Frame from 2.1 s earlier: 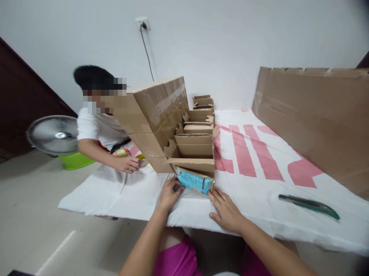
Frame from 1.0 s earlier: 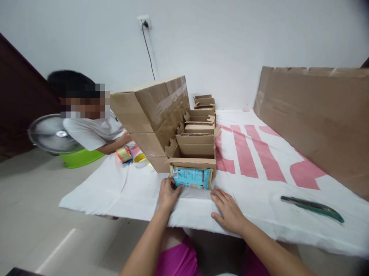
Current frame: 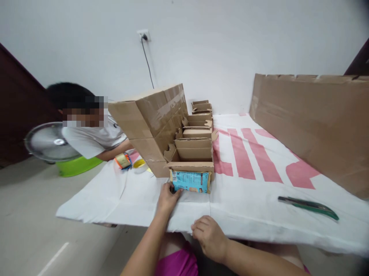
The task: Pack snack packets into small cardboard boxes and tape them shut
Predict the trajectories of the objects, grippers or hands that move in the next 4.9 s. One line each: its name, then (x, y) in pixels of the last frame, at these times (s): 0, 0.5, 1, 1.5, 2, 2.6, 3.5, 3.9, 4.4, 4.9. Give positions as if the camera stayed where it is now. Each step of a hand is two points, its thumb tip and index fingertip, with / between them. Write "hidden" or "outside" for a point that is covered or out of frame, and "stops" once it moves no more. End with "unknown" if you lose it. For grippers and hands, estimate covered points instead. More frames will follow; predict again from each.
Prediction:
right hand: (195, 234)/(192, 238) (190, 242)/(189, 238) (177, 256)/(181, 256) (185, 235)/(187, 235) (180, 248)/(182, 244) (206, 203)/(201, 195) (207, 200)/(203, 201) (208, 200)/(204, 201) (208, 199)/(204, 198) (208, 199)/(205, 198)

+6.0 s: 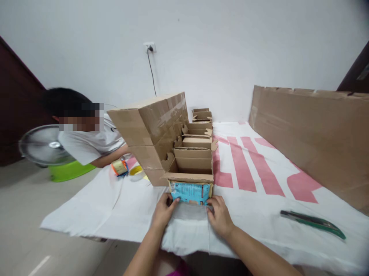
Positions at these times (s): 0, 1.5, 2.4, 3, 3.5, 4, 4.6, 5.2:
small taped cardboard box: hidden (85, 141) (85, 141) (119, 195) (139, 230) (223, 226) (235, 223) (231, 225)
green utility knife: (314, 222) (314, 222) (314, 222) (314, 222) (314, 222) (314, 222) (303, 218) (260, 195)
left hand: (178, 198)/(172, 201) (179, 198)/(172, 203) (167, 207)/(163, 203) (97, 191)/(82, 191) (111, 224)/(105, 208) (197, 245)/(194, 216) (213, 240)/(206, 212) (210, 236)/(207, 202)
right hand: (210, 209)/(206, 204) (213, 205)/(210, 205) (211, 207)/(209, 206) (211, 207)/(209, 207) (210, 208)/(209, 206) (242, 194)/(240, 197) (304, 221)/(296, 212) (267, 196)/(251, 183)

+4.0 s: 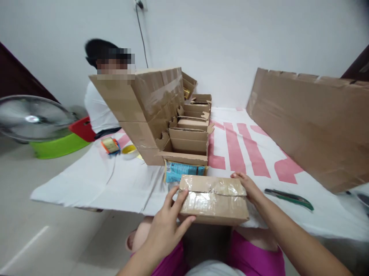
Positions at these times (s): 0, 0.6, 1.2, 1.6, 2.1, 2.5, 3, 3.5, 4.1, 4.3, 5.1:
small taped cardboard box: (213, 199) (226, 195) (222, 195) (222, 198) stops
green utility knife: (289, 198) (283, 194) (250, 172) (220, 188) (229, 189) (239, 192) (239, 192) (258, 195) (238, 189) stops
left hand: (189, 214)/(187, 190) (204, 209)/(199, 187) (201, 206)/(200, 179) (200, 205)/(199, 178) (200, 207)/(196, 178) (200, 206)/(197, 178) (201, 207)/(197, 178) (200, 206)/(197, 178) (199, 204)/(193, 189) (200, 204)/(194, 189) (202, 205)/(204, 186)
right hand: (233, 174)/(231, 177) (283, 197)/(277, 191) (256, 175)/(243, 163) (226, 193)/(210, 183) (232, 196)/(222, 189) (244, 199)/(238, 195) (241, 202)/(236, 196) (267, 196)/(256, 198) (245, 195)/(224, 184) (246, 193)/(227, 183) (240, 197)/(223, 185)

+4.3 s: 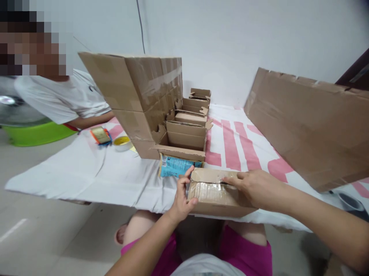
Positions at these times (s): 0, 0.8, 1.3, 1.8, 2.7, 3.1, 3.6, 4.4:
green utility knife: (238, 186) (235, 186) (236, 187) (251, 190) (272, 195) hidden hidden (272, 195)
left hand: (196, 199)/(190, 184) (198, 201)/(200, 181) stops
right hand: (242, 189)/(223, 180) (236, 193)/(220, 181) (236, 195)/(222, 183) (258, 191)/(234, 184) (259, 183)/(254, 178) (230, 174)/(219, 165) (235, 183)/(231, 188) (232, 201)/(231, 206)

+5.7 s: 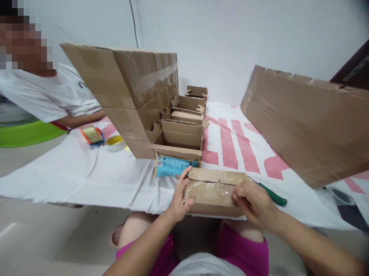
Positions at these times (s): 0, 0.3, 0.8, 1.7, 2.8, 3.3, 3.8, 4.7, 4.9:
left hand: (193, 202)/(197, 181) (193, 202)/(197, 180) (194, 202)/(197, 180) (194, 202)/(198, 180) (193, 201)/(196, 178) (192, 201)/(195, 178) (193, 201)/(196, 178) (194, 199)/(197, 179) (191, 200)/(197, 191)
right hand: (240, 197)/(236, 202) (231, 197)/(228, 197) (228, 188)/(228, 193) (233, 180)/(232, 185) (272, 219)/(273, 218) (278, 215)/(271, 205) (272, 213)/(267, 208) (274, 210)/(269, 210) (276, 208)/(269, 208)

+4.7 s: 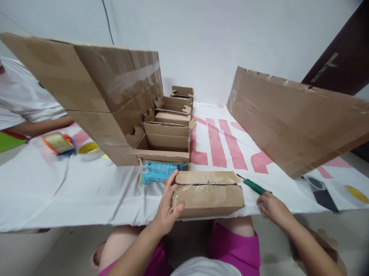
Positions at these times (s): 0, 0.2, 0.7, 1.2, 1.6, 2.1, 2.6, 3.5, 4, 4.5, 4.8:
small taped cardboard box: (208, 195) (210, 195) (211, 205) (211, 199) (211, 198) (211, 199) (210, 196) (207, 195) (208, 196) (210, 201) (209, 200)
green and white snack packet: hidden hidden (195, 207) (195, 207) (195, 207) (195, 207) (195, 207) (195, 207) (192, 211) (192, 215) (192, 217)
left hand: (183, 205)/(185, 183) (179, 206)/(184, 195) (182, 221)/(187, 218) (178, 220)/(186, 217) (177, 272)/(184, 219) (199, 216)/(195, 200) (179, 198)/(178, 193) (186, 212)/(184, 197) (187, 226)/(187, 211) (187, 234)/(187, 219) (188, 234)/(189, 218)
right hand: (262, 204)/(257, 204) (263, 201)/(257, 202) (246, 197)/(239, 192) (226, 191)/(224, 182) (224, 196)/(221, 171) (225, 192)/(221, 170) (225, 191)/(221, 171) (227, 209)/(219, 171) (209, 210)/(202, 193) (209, 222)/(204, 199) (209, 221)/(207, 207)

